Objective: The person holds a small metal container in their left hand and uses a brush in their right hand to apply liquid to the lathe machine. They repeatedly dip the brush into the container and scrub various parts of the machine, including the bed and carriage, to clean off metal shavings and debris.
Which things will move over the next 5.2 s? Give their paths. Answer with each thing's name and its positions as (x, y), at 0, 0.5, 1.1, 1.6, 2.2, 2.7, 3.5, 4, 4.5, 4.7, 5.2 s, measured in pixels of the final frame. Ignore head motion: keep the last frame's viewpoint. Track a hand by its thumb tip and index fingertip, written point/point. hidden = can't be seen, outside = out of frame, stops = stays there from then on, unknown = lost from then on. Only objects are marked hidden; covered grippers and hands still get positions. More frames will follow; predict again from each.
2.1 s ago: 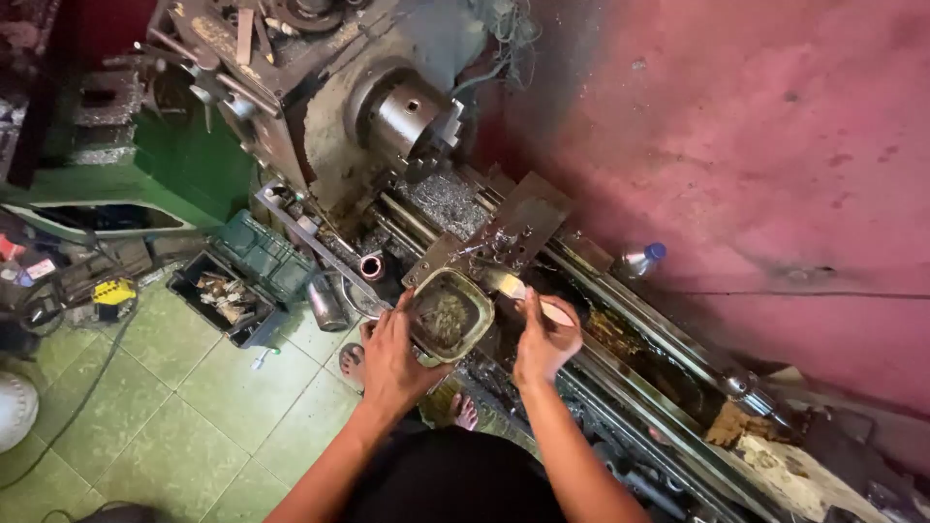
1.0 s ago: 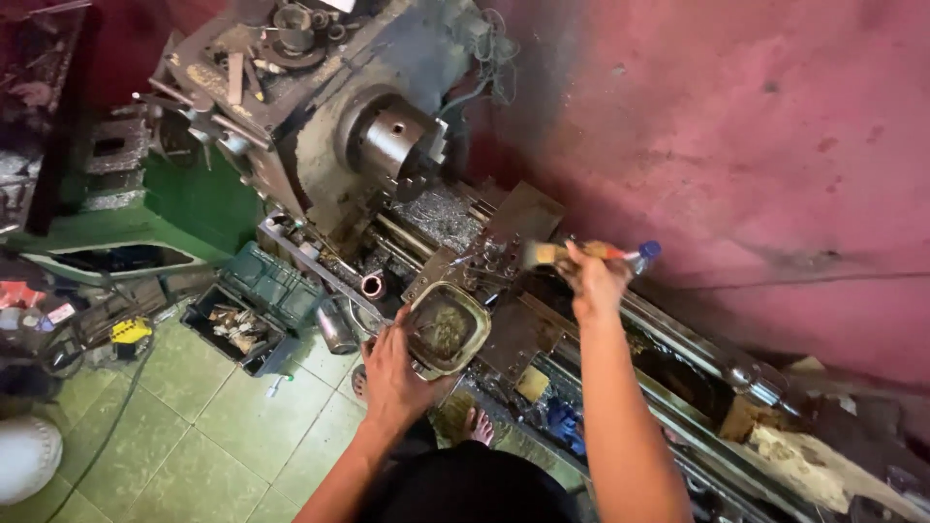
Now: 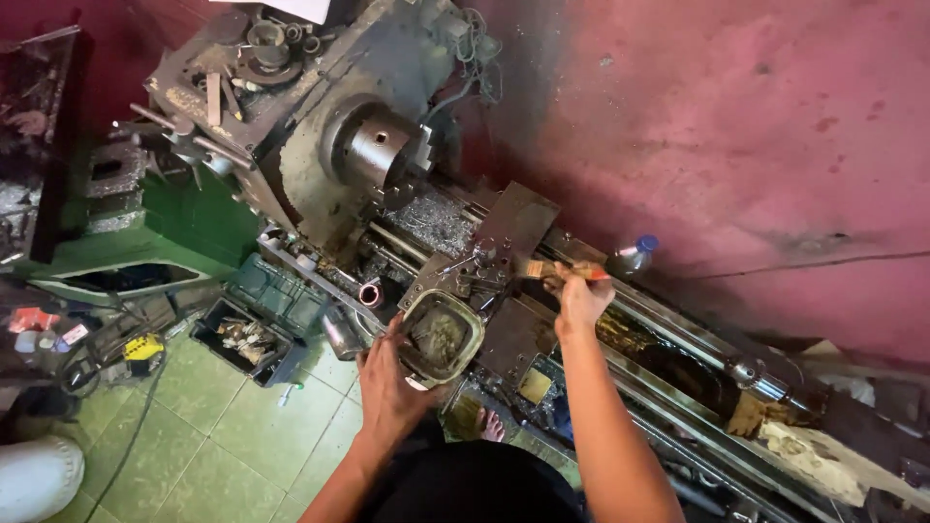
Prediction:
small square metal container: (439, 337) (438, 336) (440, 337) (440, 336) (439, 335) (417, 327) (364, 297) (349, 287) (372, 306) (386, 319) (398, 323)
paintbrush with red-tipped wooden handle: (558, 270) (544, 304) (535, 309) (537, 310) (527, 299) (514, 314) (492, 324) (440, 318) (461, 328) (459, 341) (480, 334)
left hand: (459, 389)/(396, 316) (456, 384)/(396, 315) (451, 390)/(413, 348) (451, 391)/(413, 349) (456, 383)/(396, 316) (436, 368)/(372, 315) (377, 341)/(327, 310) (363, 332)/(309, 298) (373, 354)/(334, 309) (381, 370)/(355, 313) (392, 378)/(376, 314)
right hand: (561, 273)/(576, 269) (545, 297)/(560, 306) (537, 299)/(557, 306) (539, 301)/(553, 313) (529, 290)/(545, 285) (512, 309)/(527, 305) (490, 316)/(503, 326) (439, 325)/(433, 314) (456, 332)/(455, 336) (450, 346)/(444, 354) (482, 330)/(466, 336)

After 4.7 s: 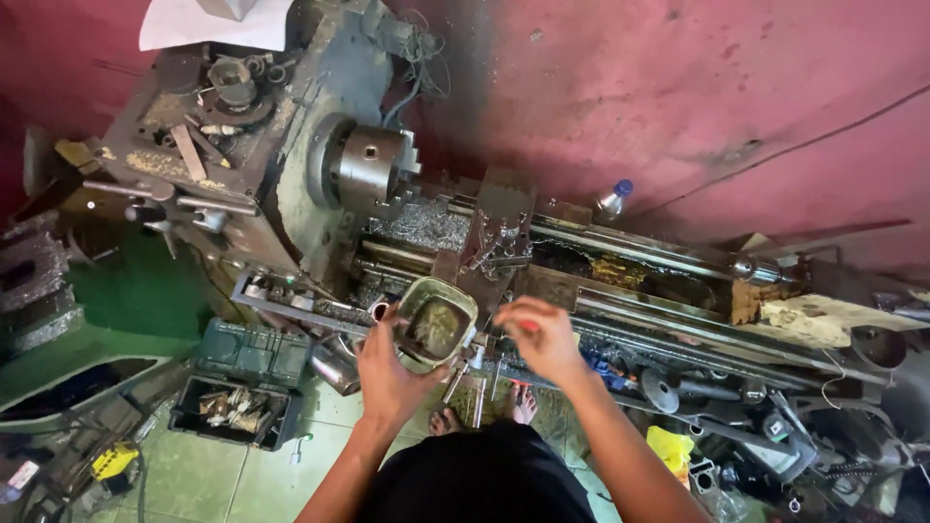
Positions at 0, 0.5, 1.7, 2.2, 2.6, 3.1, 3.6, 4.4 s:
small square metal container: (434, 323) (445, 323) (453, 317) (452, 321) (426, 335) (423, 338) (434, 349) (453, 357)
paintbrush with red-tipped wooden handle: (511, 320) (525, 308) (521, 314) (524, 320) (512, 322) (527, 315) (454, 377) (493, 367)
left hand: (445, 372)/(405, 326) (455, 377)/(424, 321) (464, 363)/(435, 329) (473, 357)/(426, 314) (449, 370)/(398, 329) (449, 378)/(383, 339) (455, 389)/(405, 357) (475, 401)/(426, 368)
right hand: (503, 327)/(502, 335) (525, 304)/(515, 314) (507, 315)/(502, 320) (511, 320)/(507, 326) (499, 321)/(503, 328) (519, 315)/(523, 318) (461, 382)/(456, 390) (489, 379)/(481, 370)

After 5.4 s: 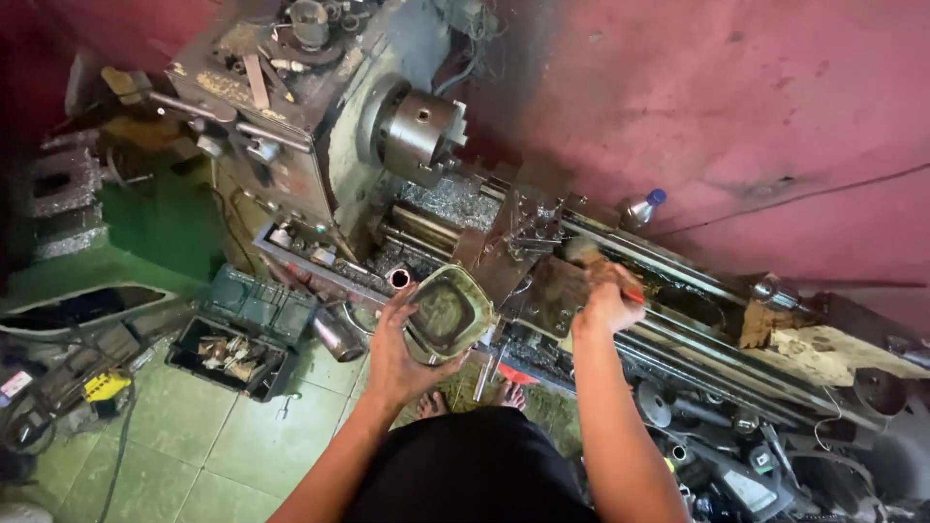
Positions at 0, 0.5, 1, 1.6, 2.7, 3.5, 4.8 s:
small square metal container: (448, 312) (457, 315) (459, 316) (456, 310) (470, 322) (472, 328) (437, 313)
paintbrush with red-tipped wooden handle: (604, 273) (593, 274) (558, 295) (533, 284) (486, 348) (488, 353) (521, 291)
left hand: (464, 356)/(417, 308) (472, 358)/(423, 313) (473, 358)/(427, 312) (470, 352)/(422, 309) (480, 369)/(441, 322) (482, 373)/(451, 326) (457, 348)/(401, 307)
right hand: (612, 283)/(620, 286) (600, 272)/(607, 274) (559, 287)/(569, 290) (538, 302)/(535, 299) (493, 361)/(482, 363) (502, 366)/(494, 361) (511, 292)/(510, 291)

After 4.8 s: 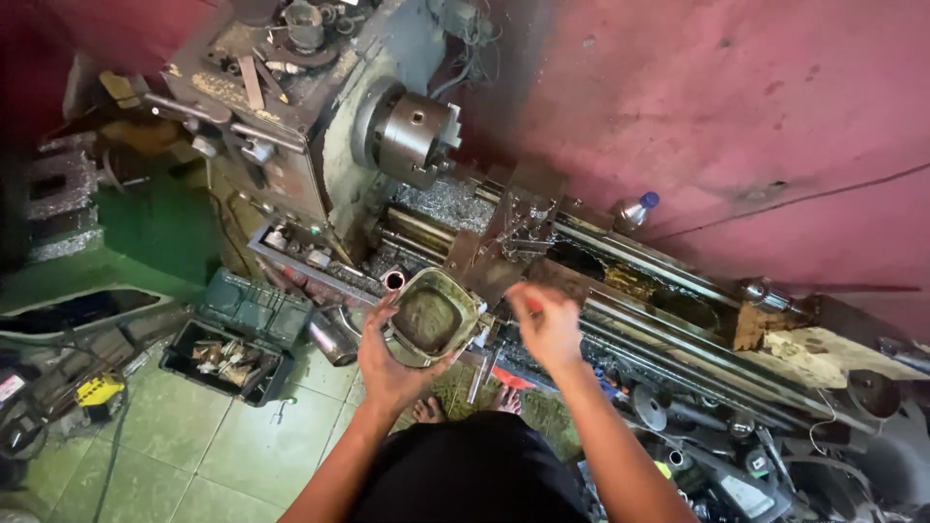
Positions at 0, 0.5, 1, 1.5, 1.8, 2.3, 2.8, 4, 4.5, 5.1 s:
small square metal container: (432, 315) (417, 303) (415, 305) (439, 297) (417, 300) (432, 303) (443, 301) (435, 298) (433, 299) (433, 306)
paintbrush with red-tipped wooden handle: (516, 293) (484, 304) (526, 287) (504, 282) (549, 283) (577, 275) (573, 270) (579, 277) (566, 234) (596, 207)
left hand: (452, 351)/(396, 309) (446, 335)/(372, 313) (443, 338)/(367, 313) (462, 334)/(392, 302) (443, 335)/(367, 306) (453, 343)/(392, 306) (460, 340)/(400, 302) (454, 336)/(397, 292) stops
right hand: (506, 295)/(506, 294) (482, 311)/(484, 313) (533, 304)/(514, 294) (512, 289)/(496, 291) (555, 293)/(541, 284) (579, 277)/(570, 274) (570, 273)/(570, 268) (587, 278)/(578, 281) (565, 233)/(565, 228) (594, 201)/(593, 199)

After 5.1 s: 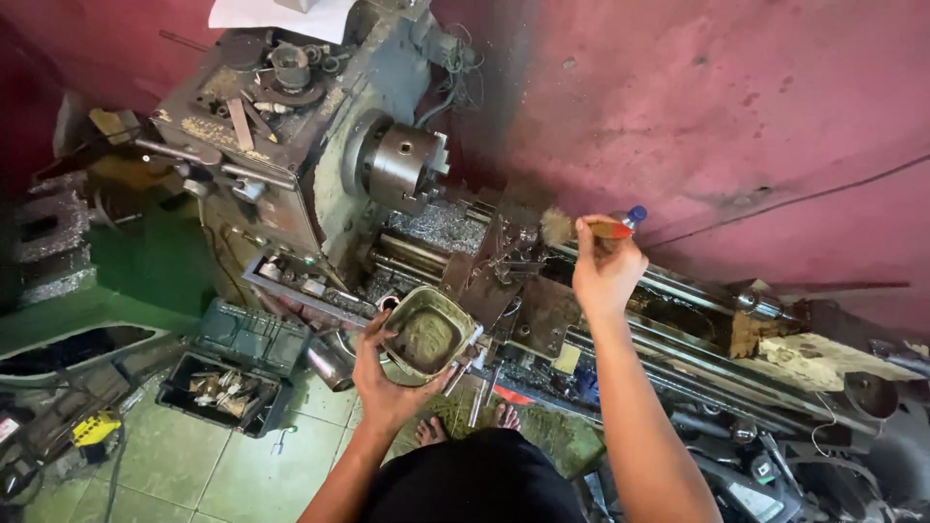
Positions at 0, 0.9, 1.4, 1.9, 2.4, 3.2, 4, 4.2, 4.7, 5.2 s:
small square metal container: (429, 334) (476, 345) (476, 347) (482, 351) (466, 354) (470, 345) (466, 330) (474, 336) (479, 337) (468, 339)
paintbrush with red-tipped wooden handle: (586, 230) (586, 219) (579, 261) (586, 244) (569, 195) (546, 177) (652, 296) (661, 303) (669, 304) (660, 282)
left hand: (448, 368)/(390, 324) (501, 378)/(455, 343) (501, 379)/(464, 369) (508, 380)/(470, 370) (496, 382)/(451, 372) (495, 377)/(450, 343) (490, 363)/(450, 357) (497, 368)/(458, 360) (503, 368)/(463, 361) (495, 367)/(454, 366)
right hand: (584, 223)/(582, 222) (584, 210)/(584, 212) (583, 255)/(581, 257) (566, 242)/(567, 242) (567, 191)/(567, 191) (549, 174)/(545, 173) (649, 295)/(654, 294) (656, 302)/(663, 305) (664, 300)/(669, 303) (661, 284)/(663, 286)

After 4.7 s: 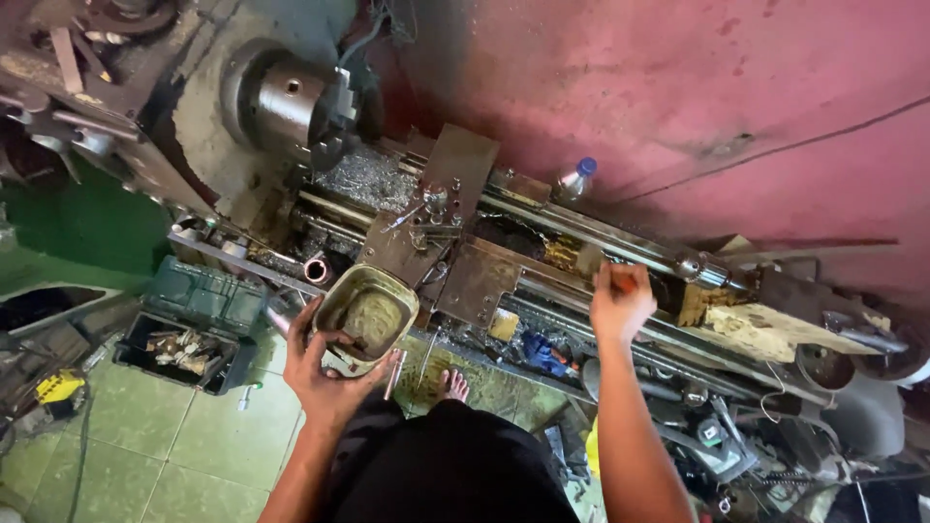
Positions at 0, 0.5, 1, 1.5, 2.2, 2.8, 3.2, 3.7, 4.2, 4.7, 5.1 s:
small square metal container: (366, 317) (352, 319) (355, 314) (360, 319) (353, 316) (329, 330) (323, 331) (343, 321) (331, 327) (331, 321) (323, 327)
paintbrush with red-tipped wooden handle: (607, 272) (607, 245) (615, 259) (594, 240) (618, 236) (614, 206) (594, 196) (614, 217) (630, 218) (604, 187) (511, 183)
left hand: (394, 350)/(346, 344) (383, 350)/(335, 349) (379, 349)/(336, 340) (382, 353)/(339, 344) (386, 353)/(334, 335) (355, 361)/(307, 353) (353, 361)/(303, 354) (369, 353)/(327, 349) (357, 357)/(315, 357) (353, 351)/(310, 342) (347, 353)/(311, 359)
right hand: (603, 267)/(607, 270) (608, 248)/(609, 249) (616, 256)/(620, 259) (597, 243)/(597, 237) (624, 238)/(620, 235) (607, 212)/(617, 204) (594, 205)/(589, 201) (616, 223)/(613, 218) (624, 215)/(633, 212) (616, 188)/(609, 179) (506, 177)/(519, 184)

